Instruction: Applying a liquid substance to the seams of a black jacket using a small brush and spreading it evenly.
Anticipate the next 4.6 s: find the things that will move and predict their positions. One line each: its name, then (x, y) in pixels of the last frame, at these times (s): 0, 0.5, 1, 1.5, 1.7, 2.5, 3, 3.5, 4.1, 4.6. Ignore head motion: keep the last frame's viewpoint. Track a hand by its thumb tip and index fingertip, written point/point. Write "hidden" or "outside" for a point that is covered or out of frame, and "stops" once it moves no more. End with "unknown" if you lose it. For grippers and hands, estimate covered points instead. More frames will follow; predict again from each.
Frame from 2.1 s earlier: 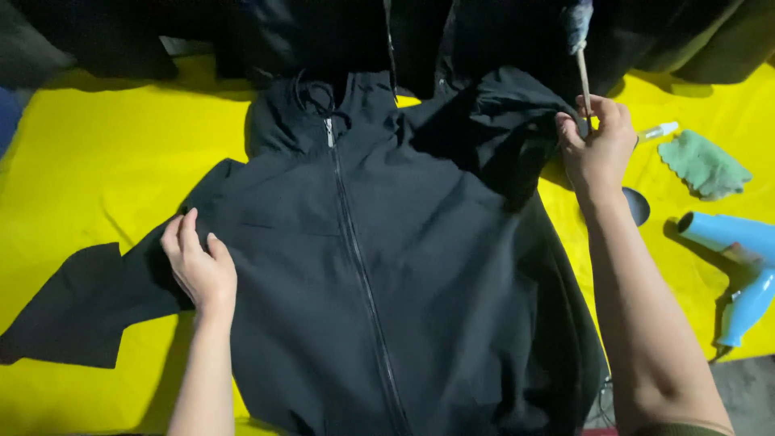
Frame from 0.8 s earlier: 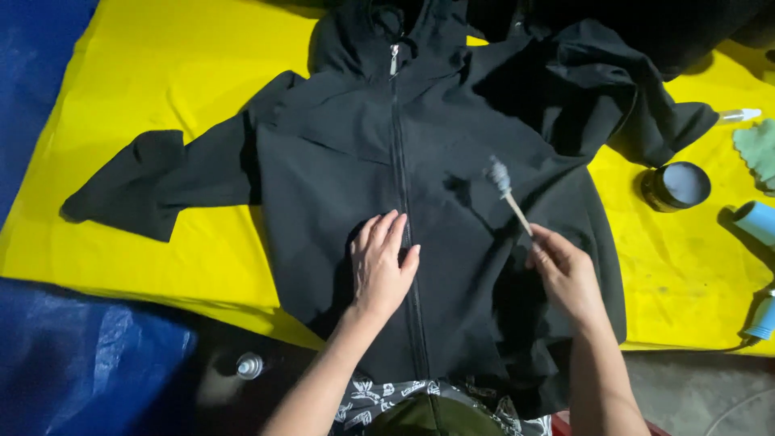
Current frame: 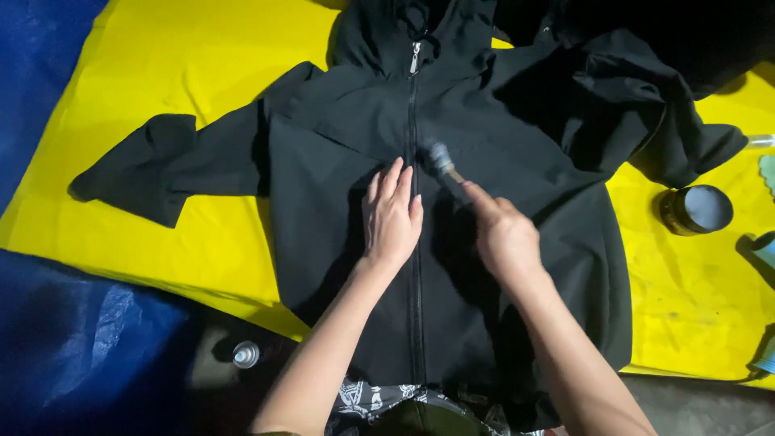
wooden stick brush with gray cloth tip: (461, 182) (490, 175) (495, 159) (494, 99) (469, 135) (497, 160) (477, 168) (386, 199) (284, 145) (361, 186)
left hand: (418, 198)/(410, 170) (423, 203)/(415, 175) (419, 203)/(412, 176) (416, 203)/(411, 178) (418, 203)/(413, 176) (417, 199)/(414, 177) (275, 136)/(247, 119) (272, 123)/(265, 111) stops
right hand: (485, 216)/(468, 186) (509, 208)/(492, 182) (506, 179)/(500, 165) (508, 127)/(493, 103) (488, 165)/(472, 138) (509, 199)/(500, 164) (489, 203)/(488, 172) (380, 215)/(396, 189) (295, 167)/(289, 138) (356, 200)/(365, 176)

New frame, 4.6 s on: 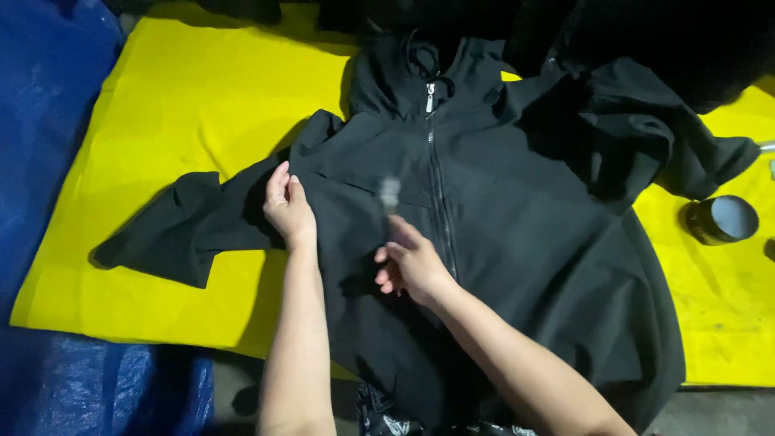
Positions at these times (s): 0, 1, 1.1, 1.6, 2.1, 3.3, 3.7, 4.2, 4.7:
wooden stick brush with gray cloth tip: (392, 230) (560, 184) (603, 167) (554, 170) (518, 134) (477, 175) (487, 216) (526, 253) (528, 278)
left hand: (293, 178)/(286, 161) (293, 182)/(286, 165) (294, 181)/(287, 166) (294, 181)/(287, 166) (295, 184)/(290, 167) (294, 178)/(290, 162) (287, 182)/(283, 169) (364, 169)/(367, 152) (432, 177)/(415, 163)
right hand: (390, 246)/(394, 219) (573, 204)/(562, 190) (616, 188)/(606, 165) (572, 201)/(556, 173) (532, 156)/(521, 138) (493, 194)/(492, 185) (504, 227)/(502, 219) (554, 275)/(540, 257) (548, 299)/(538, 281)

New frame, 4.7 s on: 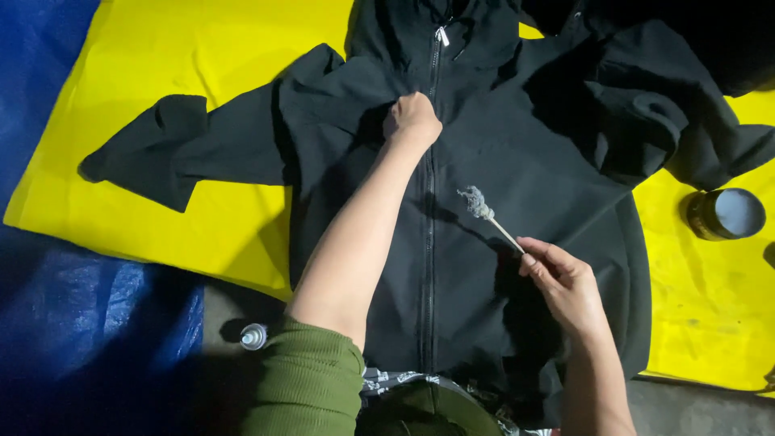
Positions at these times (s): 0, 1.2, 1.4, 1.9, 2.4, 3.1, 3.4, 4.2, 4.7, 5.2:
black hooded zip jacket: (448, 194) (466, 153) (478, 144) (475, 172) (478, 171) (476, 175) (474, 169) (470, 171) (469, 174) (478, 168)
wooden stick brush with gray cloth tip: (507, 236) (577, 200) (616, 190) (555, 163) (500, 117) (486, 152) (500, 253) (547, 228) (544, 247) (490, 208)
left hand: (432, 125)/(417, 108) outside/(432, 11) outside (467, 49)/(438, 56) (457, 47)/(446, 53) (449, 66)/(438, 71) (451, 42)/(435, 52) (445, 166)/(409, 133) (448, 141)/(429, 134) (453, 108)/(430, 126)
right hand: (524, 258)/(517, 241) (585, 225)/(581, 216) (619, 212)/(616, 207) (565, 184)/(560, 178) (518, 127)/(510, 109) (506, 167)/(492, 153) (531, 269)/(509, 254) (563, 248)/(552, 234) (559, 266)/(547, 255) (508, 223)/(498, 208)

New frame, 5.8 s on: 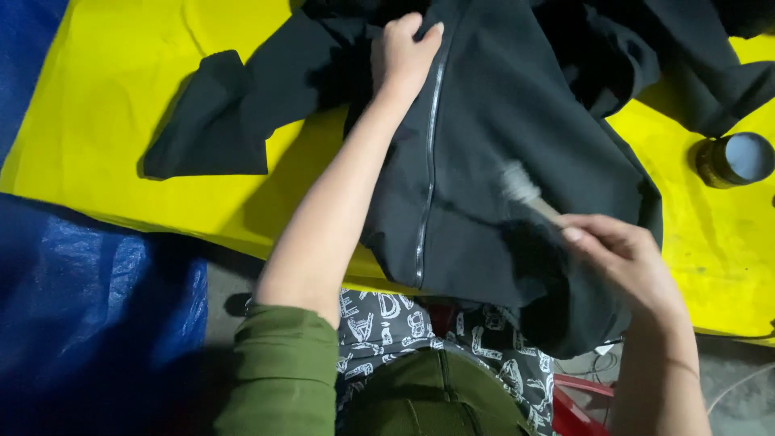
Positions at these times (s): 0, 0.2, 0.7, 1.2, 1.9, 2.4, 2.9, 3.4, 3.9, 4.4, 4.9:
black hooded zip jacket: (466, 115) (472, 116) (478, 129) (480, 90) (464, 74) (488, 84) (493, 88) (446, 120) (446, 120) (446, 120) (431, 133)
wooden stick brush with gray cloth tip: (553, 216) (613, 206) (680, 204) (613, 159) (498, 81) (592, 25) (593, 35) (631, 93) (688, 179) (453, 172) (430, 250)
left hand: (438, 23)/(411, 47) (382, 55)/(382, 52) (366, 191)/(345, 193) outside/(270, 7) (392, 39)/(387, 25) (453, 80)/(431, 24) (429, 51)/(435, 19) (230, 246)/(233, 203) (282, 199)/(257, 171) (389, 115)/(392, 79) (387, 103)/(384, 108)
right hand: (569, 235)/(555, 222) (608, 227)/(610, 210) (669, 222)/(673, 247) (731, 88)/(771, 84) (473, 114)/(487, 113) (566, 58)/(551, 63) (563, 88)/(551, 95) (607, 125)/(593, 131) (691, 203)/(681, 193) (478, 187)/(467, 170) (460, 260)/(448, 250)

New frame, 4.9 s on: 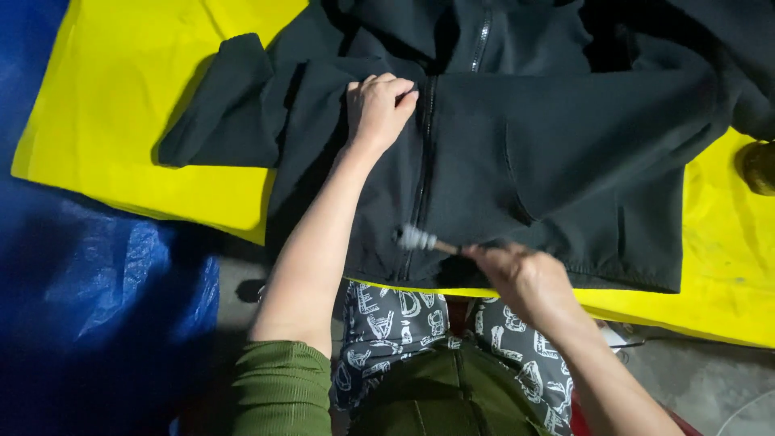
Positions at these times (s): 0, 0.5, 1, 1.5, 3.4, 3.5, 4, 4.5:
black hooded zip jacket: (460, 127) (461, 123) (469, 124) (471, 128) (487, 33) (481, 67) (480, 67) (476, 119)
wooden stick brush with gray cloth tip: (453, 249) (455, 253) (454, 284) (737, 219) hidden hidden (757, 217) (757, 217)
left hand: (413, 93)/(410, 98) (403, 64)/(402, 65) (403, 66)/(401, 61) (404, 88)/(403, 79) (316, 32)/(301, 33) (310, 73)/(301, 71) (304, 163)/(285, 146) (257, 169)/(252, 172)
right hand: (487, 263)/(475, 252) (488, 270)/(471, 254) (499, 285)/(475, 282) (749, 251)/(756, 225) (725, 135)/(698, 95) (682, 149)/(668, 129) (634, 190)/(668, 145) (738, 195)/(742, 174)

